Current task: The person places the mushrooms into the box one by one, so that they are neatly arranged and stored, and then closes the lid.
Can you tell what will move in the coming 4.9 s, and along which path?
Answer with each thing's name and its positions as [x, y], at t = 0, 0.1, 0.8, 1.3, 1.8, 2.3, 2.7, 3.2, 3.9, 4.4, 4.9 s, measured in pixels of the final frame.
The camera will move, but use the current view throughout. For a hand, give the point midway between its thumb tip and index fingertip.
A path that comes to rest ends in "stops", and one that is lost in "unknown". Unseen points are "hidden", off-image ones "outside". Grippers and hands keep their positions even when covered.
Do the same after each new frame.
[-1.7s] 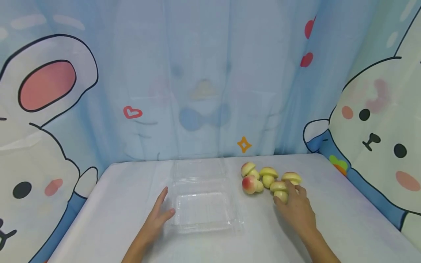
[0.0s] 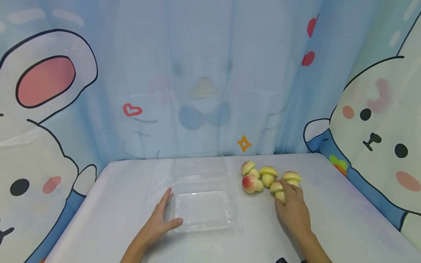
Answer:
yellow toy mushroom with pink-tinged cap: [278, 191] [279, 191] [277, 186] [267, 180] [252, 175] [237, 171] [228, 172] [209, 177] [186, 192] stops
right hand: [289, 188] [290, 188] [288, 182] [277, 177] [261, 170] [247, 169] [238, 169] [220, 173] [196, 189] [196, 190] [197, 192]

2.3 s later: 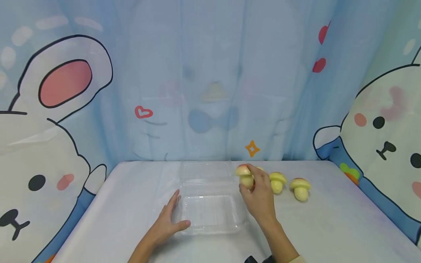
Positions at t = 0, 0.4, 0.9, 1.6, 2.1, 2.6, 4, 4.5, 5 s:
yellow toy mushroom with pink-tinged cap: [245, 175] [236, 175] [217, 180] [193, 195] [192, 196] stops
right hand: [255, 173] [246, 173] [228, 177] [203, 192] [203, 193] [205, 195] [224, 182] [240, 177] [255, 174]

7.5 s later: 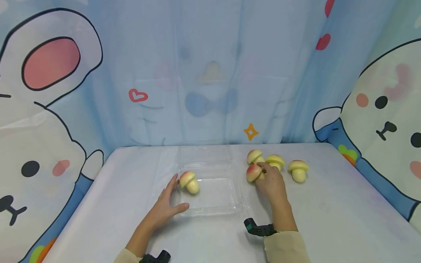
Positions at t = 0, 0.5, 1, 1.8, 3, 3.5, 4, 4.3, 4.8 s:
yellow toy mushroom with red cap: [255, 173] [255, 173] [257, 169] [256, 162] [223, 165] [210, 173] [208, 176] stops
right hand: [269, 171] [268, 170] [270, 166] [268, 160] [236, 162] [224, 170] [222, 174] stops

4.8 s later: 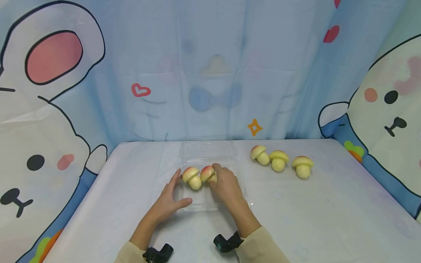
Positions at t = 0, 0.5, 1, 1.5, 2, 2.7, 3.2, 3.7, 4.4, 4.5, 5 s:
right hand: [224, 173] [225, 170] [229, 164] [239, 156] [251, 150] [266, 146] [288, 145] [305, 148] [314, 158] [314, 158] [313, 164]

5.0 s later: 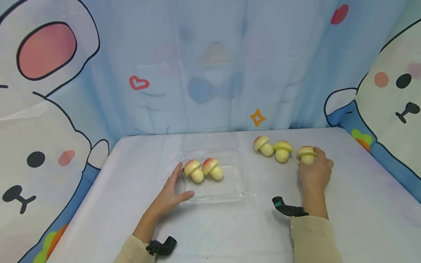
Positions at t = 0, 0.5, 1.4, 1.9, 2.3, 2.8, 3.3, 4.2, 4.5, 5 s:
yellow toy mushroom with pink-tinged cap: [307, 156] [308, 156] [315, 150] [312, 146] [310, 142] [299, 139] [285, 139] [265, 141] [256, 144] [244, 150]
right hand: [319, 155] [322, 156] [328, 150] [327, 144] [324, 140] [314, 137] [299, 138] [278, 140] [269, 143] [257, 149]

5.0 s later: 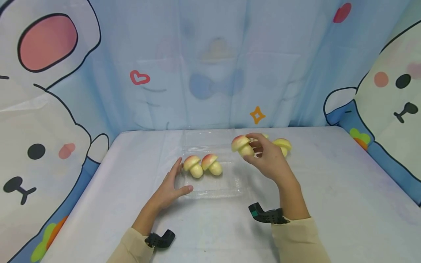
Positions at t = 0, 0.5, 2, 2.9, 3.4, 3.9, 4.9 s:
yellow toy mushroom with pink-tinged cap: [243, 147] [235, 152] [229, 162] stops
right hand: [256, 146] [249, 150] [242, 160] [242, 161] [242, 159] [242, 156] [250, 144]

